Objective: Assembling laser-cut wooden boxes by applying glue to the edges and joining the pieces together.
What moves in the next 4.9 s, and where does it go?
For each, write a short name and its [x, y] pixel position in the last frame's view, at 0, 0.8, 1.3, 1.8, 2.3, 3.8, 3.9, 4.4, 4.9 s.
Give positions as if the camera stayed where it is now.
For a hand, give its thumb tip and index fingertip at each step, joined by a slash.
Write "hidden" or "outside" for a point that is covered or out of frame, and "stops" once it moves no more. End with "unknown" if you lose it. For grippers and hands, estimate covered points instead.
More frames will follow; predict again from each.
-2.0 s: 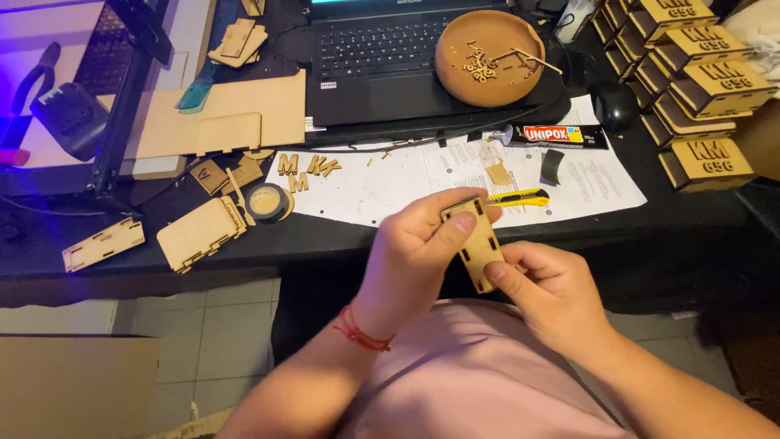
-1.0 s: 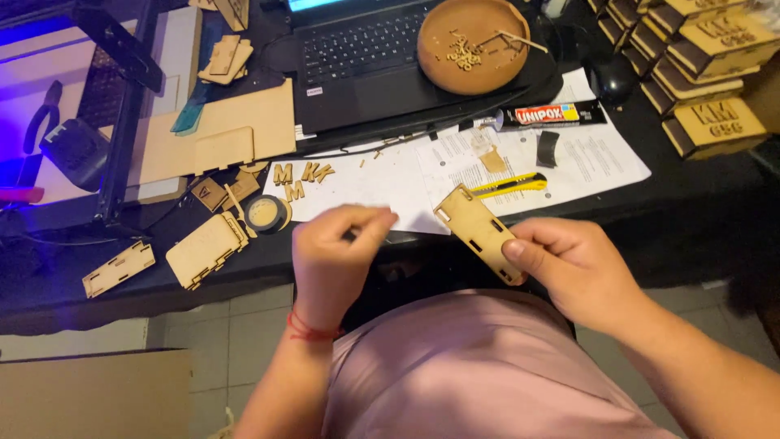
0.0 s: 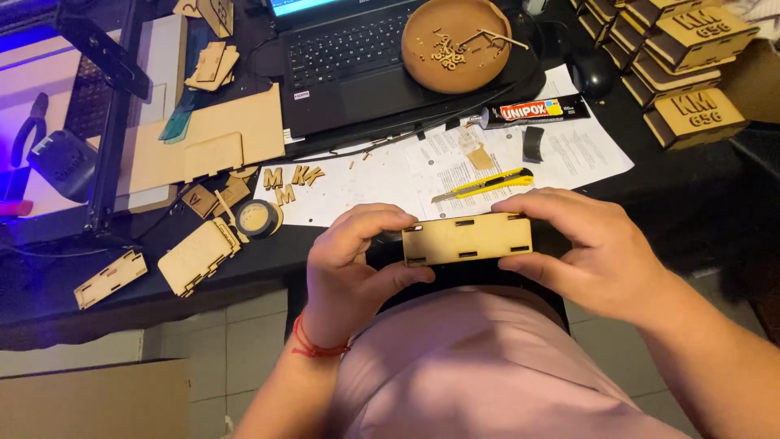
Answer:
narrow slotted wooden strip: [467, 239] [470, 215] [470, 223] [447, 222] [402, 192] [395, 194] [395, 194] [393, 189] [386, 189]
small dark sandpaper piece: [533, 144] [533, 144] [533, 144] [533, 144] [533, 144] hidden hidden [410, 171] [384, 184]
left hand: [435, 274]/[407, 225] [410, 243]/[415, 222] [414, 251]/[412, 234] [394, 230]/[396, 219] [334, 213]/[358, 211] [342, 320]/[335, 316] [382, 300]/[356, 315] [428, 258]/[392, 204] [422, 259]/[390, 221]
right hand: [506, 263]/[502, 207] [508, 231]/[514, 166] [504, 233]/[511, 174] [472, 239]/[471, 184] [423, 191]/[405, 168] [542, 158]/[519, 147] [538, 162]/[524, 151] [441, 185]/[431, 184] [407, 184]/[400, 190]

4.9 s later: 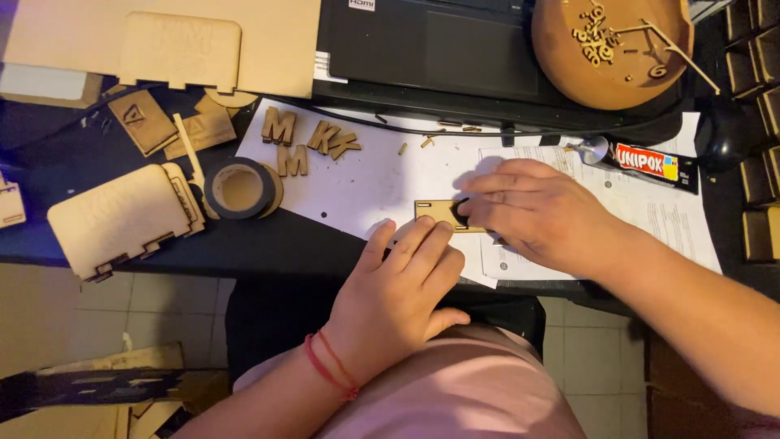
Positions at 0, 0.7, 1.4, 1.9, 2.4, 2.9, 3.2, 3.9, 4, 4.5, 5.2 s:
narrow slotted wooden strip: [458, 216] [449, 212] [452, 215] [437, 216] [451, 213] [453, 220] [451, 217] [438, 216] [440, 217] [447, 217] [451, 216]
small dark sandpaper piece: [462, 212] [438, 209] [454, 209] [428, 202] [454, 213] [462, 221] [456, 217] [446, 212] [445, 211] [456, 212] [466, 211]
left hand: [470, 321]/[448, 263] [463, 314]/[444, 262] [463, 317]/[443, 262] [463, 316]/[442, 262] [465, 317]/[443, 263] [465, 318]/[443, 265] [465, 314]/[442, 263] [463, 307]/[434, 260] stops
right hand: [489, 219]/[475, 223] [482, 230]/[464, 228] [489, 230]/[476, 225] [465, 224]/[452, 221] [482, 230]/[464, 224] [500, 242]/[482, 234] [489, 237]/[470, 234] [477, 241]/[459, 234] [474, 236]/[453, 231] [477, 243]/[461, 232] [496, 239]/[477, 215]

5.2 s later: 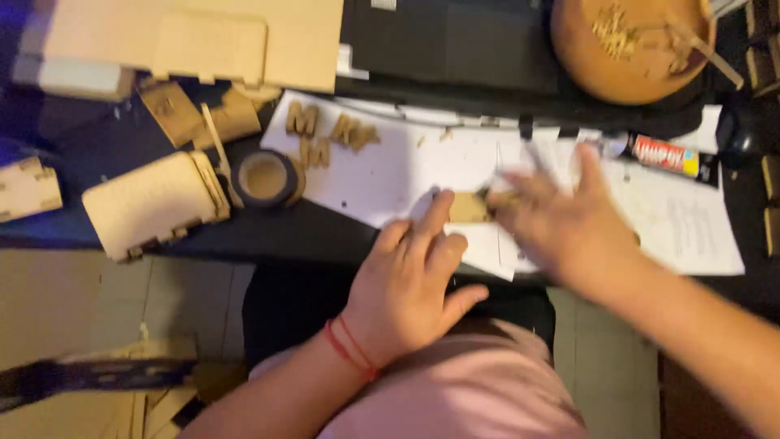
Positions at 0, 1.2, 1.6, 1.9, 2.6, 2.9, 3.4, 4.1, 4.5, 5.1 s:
narrow slotted wooden strip: [473, 206] [472, 193] [467, 217] [454, 224] [439, 217] [443, 212] [443, 211] [449, 220] [443, 220] [437, 213]
small dark sandpaper piece: [487, 201] [584, 246] [578, 243] [549, 234] [476, 209] [481, 210] [473, 192] [483, 209] [467, 202] [445, 195]
left hand: [480, 298]/[453, 251] [455, 207]/[483, 168] [447, 216]/[441, 195] [437, 249]/[421, 222] [434, 286]/[429, 227] [434, 297]/[446, 226] [436, 295]/[436, 214] [439, 294]/[435, 213] [442, 286]/[436, 212] [443, 284]/[433, 210]
right hand: [514, 231]/[496, 207] [601, 268]/[590, 270] [593, 268]/[585, 272] [568, 260]/[560, 264] [498, 247]/[474, 236] [500, 250]/[479, 239] [496, 242]/[474, 229] [497, 239]/[475, 227] [491, 248]/[462, 234] [483, 244]/[452, 227]

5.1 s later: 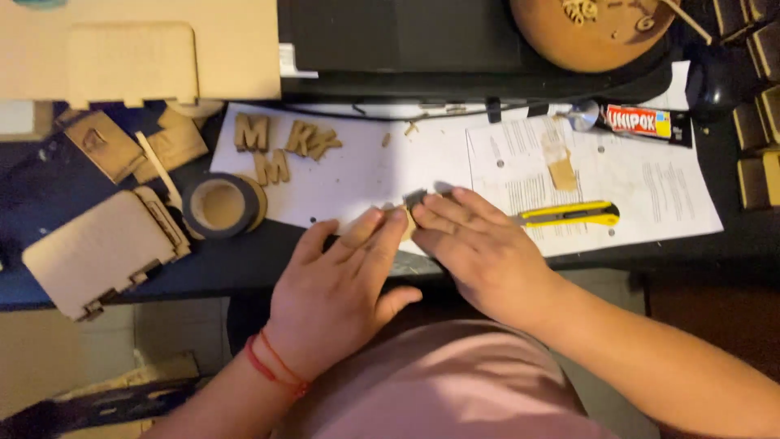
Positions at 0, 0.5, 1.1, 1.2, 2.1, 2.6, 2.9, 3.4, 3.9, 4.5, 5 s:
narrow slotted wooden strip: [408, 223] [411, 226] [421, 224] [428, 222] [380, 223] [430, 223] [422, 223] [421, 232] [436, 237] [503, 263] [519, 287]
small dark sandpaper piece: [416, 201] [440, 193] [448, 199] [446, 199] [429, 198] [461, 201] [453, 190] [549, 193] [571, 187] [598, 179] [598, 179]
left hand: [423, 294]/[403, 222] [423, 295]/[404, 223] [429, 292]/[406, 224] [419, 298]/[405, 229] [386, 279]/[380, 207] [428, 290]/[404, 219] [426, 293]/[399, 220] [412, 269]/[400, 208] [408, 257]/[422, 206] [461, 268]/[432, 307] [471, 304]/[465, 317]
right hand: [459, 248]/[426, 234] [455, 239]/[435, 229] [469, 243]/[447, 228] [465, 257]/[446, 242] [439, 246]/[421, 222] [477, 234]/[457, 222] [461, 231]/[448, 220] [583, 239]/[545, 213] [541, 251]/[534, 180] [525, 283]/[534, 221] [545, 266]/[538, 240]

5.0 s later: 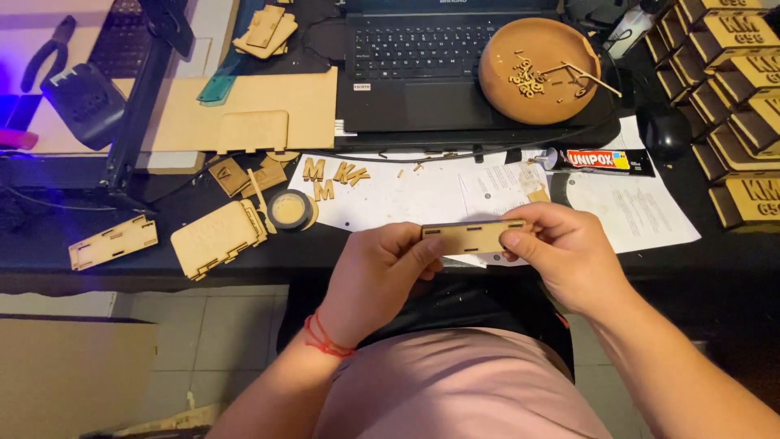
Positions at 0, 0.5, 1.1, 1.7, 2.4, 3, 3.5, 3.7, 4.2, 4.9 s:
narrow slotted wooden strip: [475, 237] [487, 252] [486, 269] [510, 259] [430, 211] [444, 207] stops
plain rounded wooden panel with tabs: [216, 239] [216, 239] [216, 239] [216, 239] [216, 239] [217, 231] [213, 239] [210, 233] [165, 218] [383, 202]
Unipox glue tube: [597, 160] [597, 160] [597, 160] [597, 160] [597, 160] [597, 160] [576, 162] [573, 162] [583, 164] [589, 163]
left hand: [437, 238]/[438, 257] [444, 249]/[441, 276] [486, 287]/[481, 234] [451, 265]/[426, 288] [372, 226]/[353, 245] [217, 250]/[188, 225] [217, 242]/[200, 221] [216, 235]/[200, 218] [155, 213]/[138, 193] [376, 196]/[367, 175]
right hand: [505, 236]/[500, 220] [519, 246]/[518, 232] [521, 256]/[507, 255] [520, 260]/[525, 266] [469, 194]/[467, 208] [600, 184]/[599, 174] [596, 179]/[577, 153] [588, 181]/[580, 157] [589, 180]/[571, 166] [588, 185]/[582, 161]

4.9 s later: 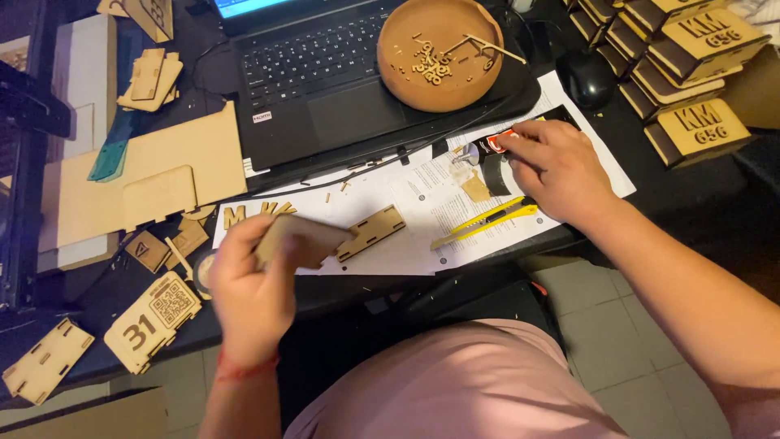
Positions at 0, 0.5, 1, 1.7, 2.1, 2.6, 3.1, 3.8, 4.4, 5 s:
plain rounded wooden panel with tabs: [302, 243] [352, 190] [338, 201] stops
thin bent wooden stick: [485, 44] [485, 44] [485, 44] [495, 47] [499, 1] [491, 182] [484, 179] [483, 173] [533, 62] [558, 46]
left hand: [290, 241]/[275, 222] [331, 187]/[319, 156] [317, 208]/[318, 185] [314, 203]/[315, 173] [317, 200]/[316, 170] [325, 205]/[318, 168] [326, 209]/[320, 170] [327, 212]/[321, 173] [321, 213]/[317, 169] [316, 207]/[314, 164]
right hand: [518, 159]/[504, 137] [508, 204]/[496, 192] [578, 126]/[561, 118] [499, 39]/[484, 49] [530, 19]/[515, 28] [510, 196]/[501, 187] [498, 189]/[493, 181] [502, 187]/[494, 178] [554, 100]/[541, 107] [570, 62]/[560, 87]

